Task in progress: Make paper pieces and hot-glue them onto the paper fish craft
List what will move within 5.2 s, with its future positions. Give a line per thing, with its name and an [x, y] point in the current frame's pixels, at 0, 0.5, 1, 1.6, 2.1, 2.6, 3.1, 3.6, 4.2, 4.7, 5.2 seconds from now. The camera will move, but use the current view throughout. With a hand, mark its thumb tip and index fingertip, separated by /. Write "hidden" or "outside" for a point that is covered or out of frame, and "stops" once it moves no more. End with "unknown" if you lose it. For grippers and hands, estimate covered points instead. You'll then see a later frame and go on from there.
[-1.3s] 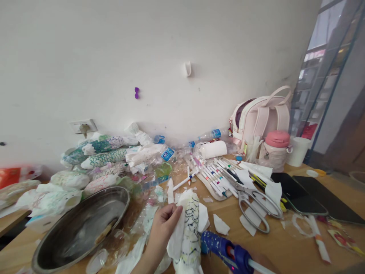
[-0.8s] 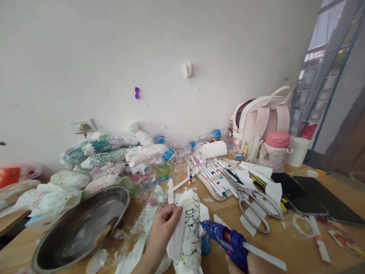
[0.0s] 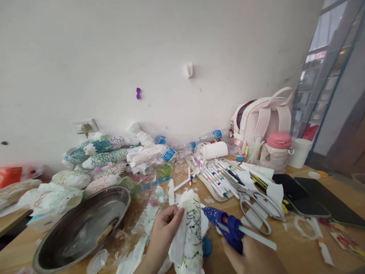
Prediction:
blue hot glue gun: [226, 226] [233, 226] [222, 211] [223, 219] [241, 221] [259, 222] [246, 216] [231, 220] [216, 215] [215, 217] [220, 225]
white paper fish with dark drawn scales: [191, 232] [191, 232] [191, 232] [192, 232] [191, 231] [195, 227] [196, 225] [191, 228] stops
left hand: [186, 206]/[173, 224] [185, 206]/[174, 223] [184, 208]/[174, 224] [184, 208]/[174, 225] [185, 207]/[174, 225] [182, 203]/[177, 219] [182, 206]/[178, 206] [175, 218]/[178, 201] [178, 202]/[178, 199] [185, 209]/[181, 198] [183, 209]/[181, 198]
right hand: [228, 233]/[224, 235] [233, 233]/[229, 235] [223, 220]/[224, 227] [225, 232]/[224, 237] unknown

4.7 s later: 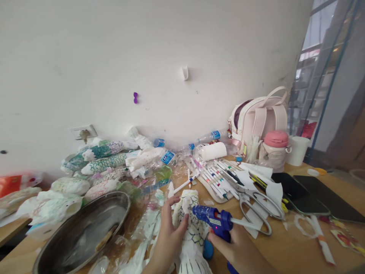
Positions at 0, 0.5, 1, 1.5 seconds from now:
blue hot glue gun: [215, 219] [220, 226] [217, 223] [213, 212]
right hand: [212, 231]/[210, 236] [219, 239]/[216, 232] [218, 234]/[213, 232] [213, 222]/[207, 212]

